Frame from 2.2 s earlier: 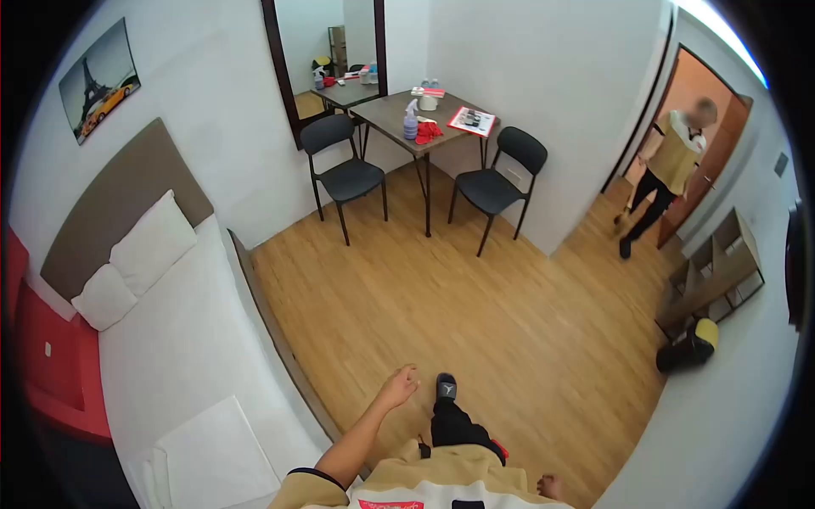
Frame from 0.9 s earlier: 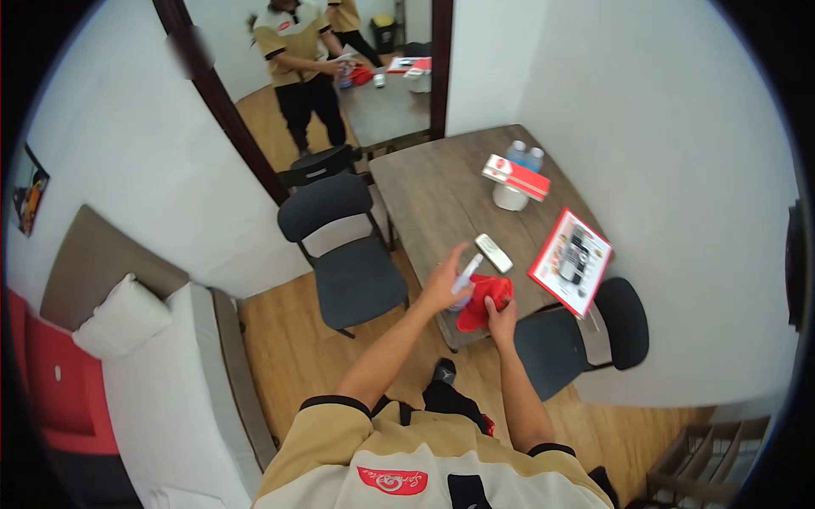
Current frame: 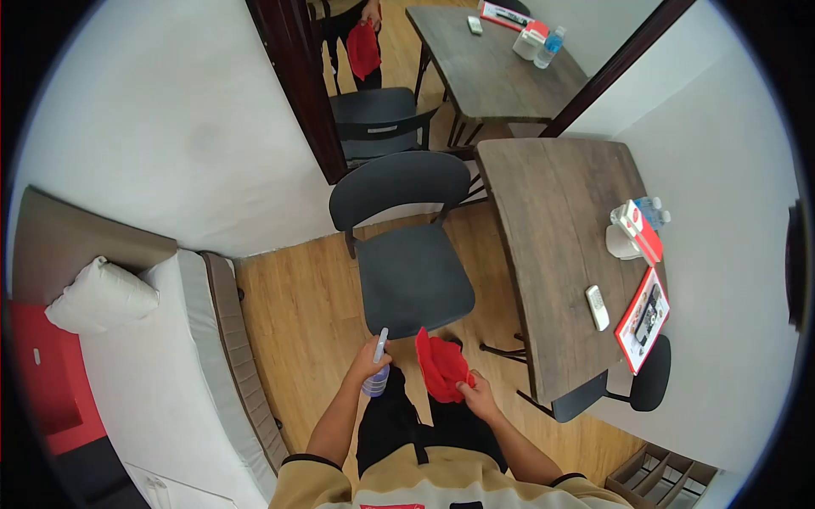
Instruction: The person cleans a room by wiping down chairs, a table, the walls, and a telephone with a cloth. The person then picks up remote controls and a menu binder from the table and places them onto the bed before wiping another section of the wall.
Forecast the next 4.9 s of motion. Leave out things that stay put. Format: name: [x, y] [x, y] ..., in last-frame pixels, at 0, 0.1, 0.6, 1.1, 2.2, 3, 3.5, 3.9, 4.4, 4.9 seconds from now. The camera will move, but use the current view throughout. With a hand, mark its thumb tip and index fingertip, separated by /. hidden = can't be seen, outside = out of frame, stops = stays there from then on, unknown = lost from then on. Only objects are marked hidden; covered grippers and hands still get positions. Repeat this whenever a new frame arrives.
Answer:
red cleaning cloth: [442, 365] [433, 355] [383, 295] [395, 316] [452, 271] [578, 325] [588, 294] [569, 209] [586, 228] [567, 236]
purple spray bottle: [377, 369] [372, 365] [365, 375] [381, 358] [358, 331] [529, 307] [542, 192] [524, 143] stops
left hand: [389, 356]/[386, 342] [384, 353]/[381, 331] [369, 365]/[360, 348] [382, 347]/[368, 334] [364, 323]/[351, 299] [553, 306]/[555, 297] [567, 188]/[568, 170] [548, 132]/[542, 119] [578, 237]/[564, 214] [572, 228]/[558, 200]
right hand: [459, 384]/[456, 377] [439, 369]/[441, 360] [365, 314]/[358, 294] [384, 341]/[376, 323] [438, 280]/[446, 268] [550, 333]/[564, 318] [560, 319]/[572, 301] [545, 232]/[551, 209] [558, 238]/[573, 223] [603, 333]/[619, 319]

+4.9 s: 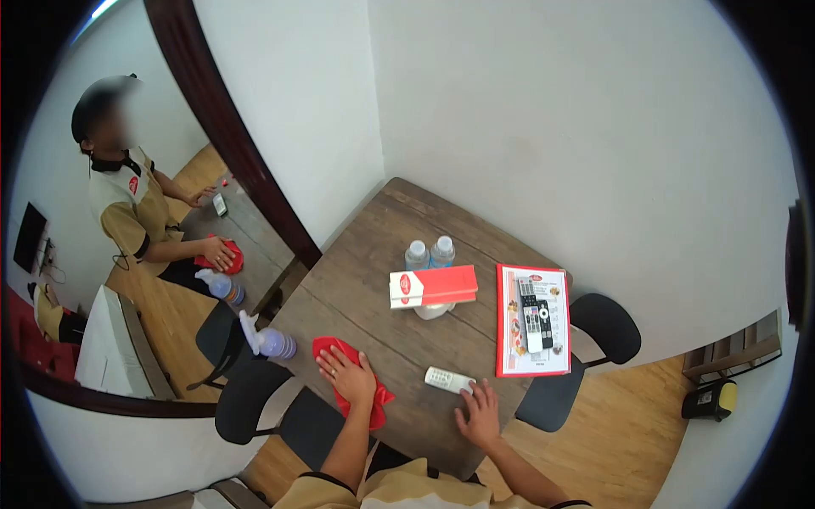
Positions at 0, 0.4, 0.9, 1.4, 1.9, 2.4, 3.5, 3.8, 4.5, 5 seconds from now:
red cleaning cloth: [350, 379] [375, 239] [394, 234] [452, 407] [420, 375] [476, 418] [446, 434] [481, 374] [393, 213] [487, 288]
small white remote control: [450, 380] [437, 385] [437, 386] [486, 381] [494, 390] [367, 373] [356, 347] stops
red-edged menu binder with two remotes: [532, 321] [532, 321] [532, 321] [532, 321] [532, 321] [532, 321] [559, 351] [582, 359] [540, 345] [538, 332]
left hand: [362, 356]/[330, 350] [385, 210]/[364, 200] [411, 236]/[416, 220] [467, 412]/[470, 390] [436, 374]/[424, 350] [479, 446]/[492, 423] [457, 426]/[440, 417] [483, 354]/[462, 349] [390, 196]/[375, 189] [496, 290]/[501, 278]
right hand: [459, 412]/[465, 391] [436, 394]/[442, 374] [437, 394]/[441, 373] [484, 394]/[501, 377] [487, 402]/[503, 379] [378, 377]/[377, 351] [579, 374]/[578, 363] [601, 384]/[599, 373] [560, 381]/[567, 377] [559, 361]/[561, 353]

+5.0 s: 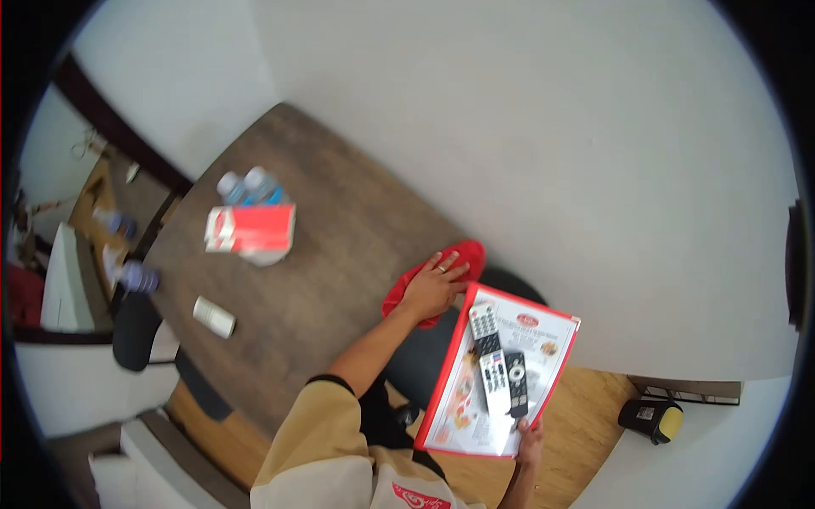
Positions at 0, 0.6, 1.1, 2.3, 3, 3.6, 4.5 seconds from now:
red cleaning cloth: [436, 280] [328, 471] [389, 455] [425, 339] [464, 392] [479, 396] [403, 467]
red-edged menu binder with two remotes: [498, 372] [401, 375] [337, 373] [327, 379] stops
dark plastic chair: [427, 356] [427, 356] [427, 356] [427, 356] [427, 356] [427, 356] [481, 358]
left hand: [448, 286]/[462, 270] [338, 492]/[341, 481] [388, 458]/[387, 444] [438, 335]/[430, 321] [463, 397]/[466, 381] [480, 404]/[486, 393] [398, 465]/[397, 459]
right hand: [518, 420]/[525, 407] [445, 404]/[443, 388] [375, 409]/[382, 399] [558, 323]/[569, 325] [557, 324]/[568, 326] [555, 327]/[567, 327] [555, 338]/[560, 328]

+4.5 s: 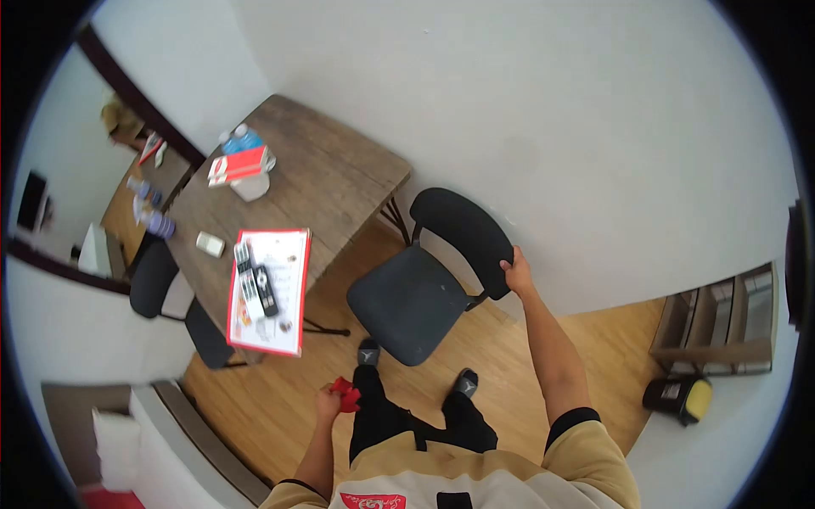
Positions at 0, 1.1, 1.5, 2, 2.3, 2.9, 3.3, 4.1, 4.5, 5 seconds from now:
red cleaning cloth: [345, 394] [411, 506] outside [513, 397] [450, 457] outside outside outside outside [470, 465]
dark plastic chair: [424, 282] [379, 420] [369, 434] stops
small white rectangular piece: hidden hidden hidden hidden outside outside outside outside outside [569, 404]
left hand: [339, 390]/[341, 385] [384, 498]/[387, 493] outside [501, 403]/[487, 382] [480, 455]/[463, 443] outside outside outside outside [469, 473]/[463, 468]
right hand: [502, 260]/[508, 250] [468, 471]/[465, 467] [732, 298]/[745, 291] [718, 228]/[745, 200] [601, 178]/[613, 154] [593, 268]/[586, 244] [460, 494]/[454, 493] [466, 485]/[461, 485] [499, 504]/[493, 502] [554, 386]/[549, 384]

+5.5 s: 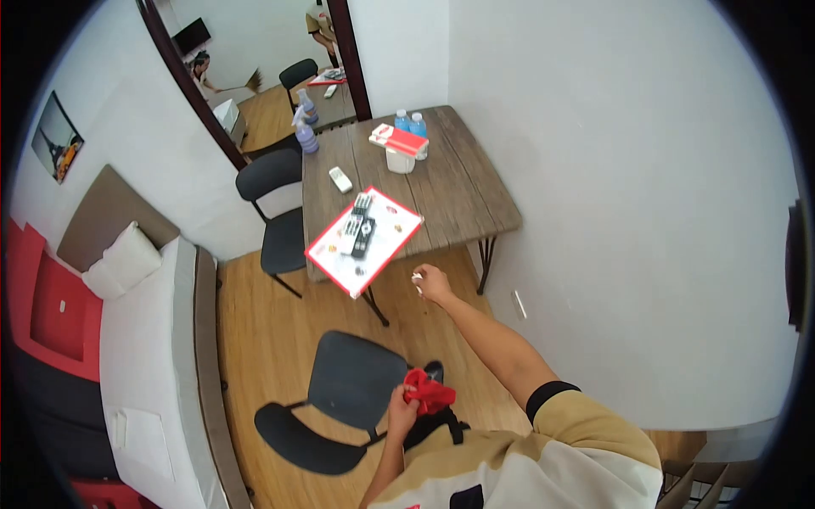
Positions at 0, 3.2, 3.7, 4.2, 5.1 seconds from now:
red cleaning cloth: [429, 392] hidden hidden [527, 410] [531, 386]

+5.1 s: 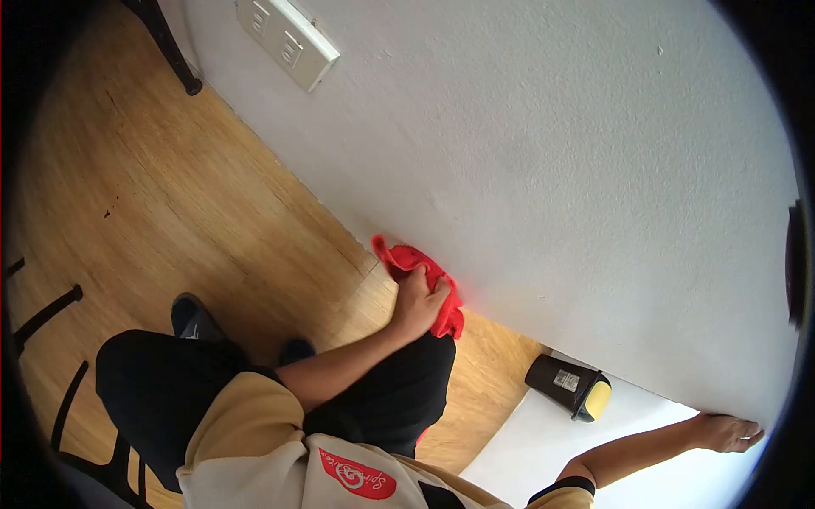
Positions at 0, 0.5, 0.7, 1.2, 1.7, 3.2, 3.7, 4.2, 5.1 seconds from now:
red cleaning cloth: [423, 282] [457, 304] [390, 279] [453, 299] [268, 123] hidden hidden [218, 118] [110, 149]
left hand: [445, 276]/[434, 278] [467, 323]/[466, 312] [408, 285]/[411, 284] [460, 305]/[455, 299] [272, 108]/[262, 109] unknown

